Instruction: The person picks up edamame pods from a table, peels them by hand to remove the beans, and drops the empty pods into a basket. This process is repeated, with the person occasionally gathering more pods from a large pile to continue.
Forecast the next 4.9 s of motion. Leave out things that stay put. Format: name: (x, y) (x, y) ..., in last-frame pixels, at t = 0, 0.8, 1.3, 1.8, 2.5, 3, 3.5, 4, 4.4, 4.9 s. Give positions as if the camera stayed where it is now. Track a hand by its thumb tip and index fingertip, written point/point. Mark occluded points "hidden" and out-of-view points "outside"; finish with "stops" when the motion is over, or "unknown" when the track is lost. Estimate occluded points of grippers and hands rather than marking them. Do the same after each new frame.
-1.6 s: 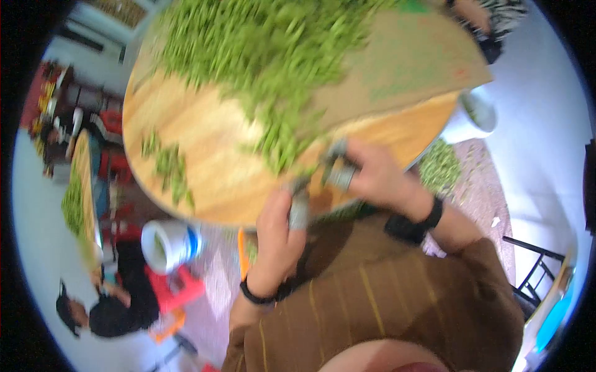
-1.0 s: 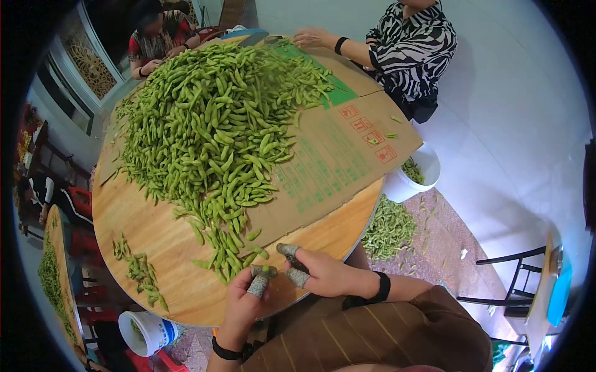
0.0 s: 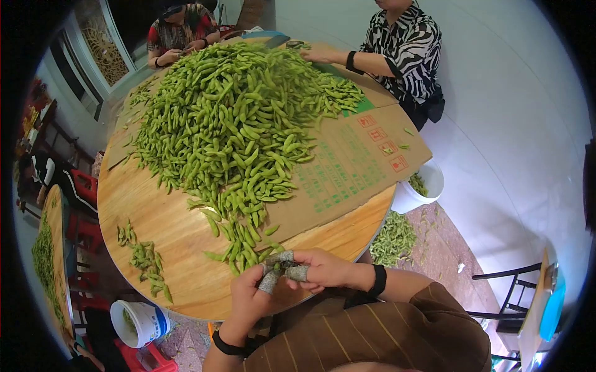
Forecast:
green edamame pod: (277, 267) (280, 274) (282, 280) (297, 311) (244, 324) hidden hidden hidden hidden hidden
green edamame pod: (277, 246) (277, 246) (277, 246) (277, 246) (272, 243) (274, 267) (276, 291) (281, 297) (281, 294) (278, 297)
small black peeling tool: hidden hidden hidden (293, 291) (280, 249) (283, 309) (289, 296) (287, 299) (288, 298) (285, 292)
left hand: (273, 278)/(272, 271) (270, 284)/(265, 285) (269, 281)/(277, 287) (286, 316)/(293, 320) (248, 335)/(246, 329) (253, 319)/(252, 310) (271, 308)/(278, 305) (272, 311)/(270, 305) (279, 309)/(273, 302) (279, 312)/(280, 310)
right hand: (291, 274)/(271, 262) (295, 280)/(276, 275) (292, 287)/(277, 275) (290, 308)/(290, 308) (285, 256)/(288, 250) (284, 309)/(275, 303) (298, 306)/(287, 306) (294, 306)/(273, 299) (296, 307)/(276, 298) (281, 303)/(281, 291)

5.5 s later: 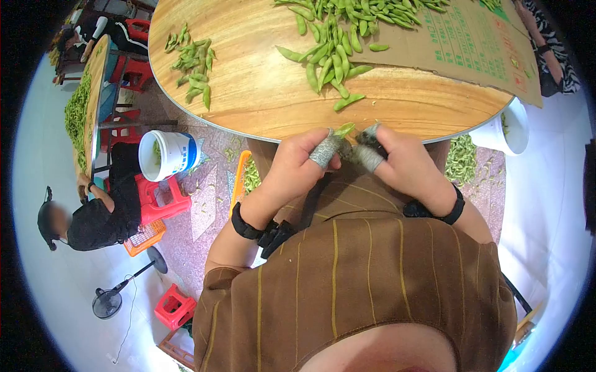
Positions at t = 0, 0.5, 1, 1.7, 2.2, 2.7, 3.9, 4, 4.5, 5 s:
green edamame pod: (345, 130) (359, 148) (342, 131) hidden hidden hidden hidden hidden hidden hidden
green edamame pod: (348, 101) (348, 101) (348, 101) (348, 101) (351, 110) (355, 120) (356, 128) (360, 128) hidden hidden
small black peeling tool: (371, 141) (386, 127) (380, 138) (356, 135) (369, 122) (393, 113) (389, 128) (382, 126) (357, 109) (376, 146)
left hand: (332, 148)/(340, 154) (347, 145)/(359, 161) (341, 137)/(344, 148) (262, 179)/(261, 171) (301, 144)/(307, 127) (347, 132)/(359, 131) (346, 131)/(352, 132) (348, 132)/(354, 135) (251, 186)/(254, 180) (322, 99)/(348, 89)
right hand: (365, 153)/(375, 142) (371, 142)/(365, 141) (366, 148)/(363, 130) (347, 149)/(347, 133) (360, 130)/(358, 118) (378, 125)/(366, 107) (376, 142)/(368, 118) (369, 139)/(367, 124) (359, 118)/(363, 107) (372, 153)/(369, 135)

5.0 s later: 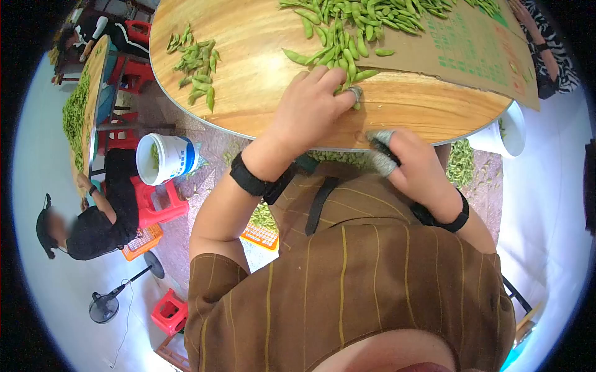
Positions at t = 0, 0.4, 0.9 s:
green edamame pod: (356, 103) (361, 63) (378, 108)
small black peeling tool: (384, 149) (401, 116) (394, 120)
left hand: (331, 102)/(356, 93) (350, 79)/(358, 67) (359, 128)/(364, 123)
right hand: (379, 156)/(377, 138) (398, 133)/(388, 111) (400, 140)/(379, 118)

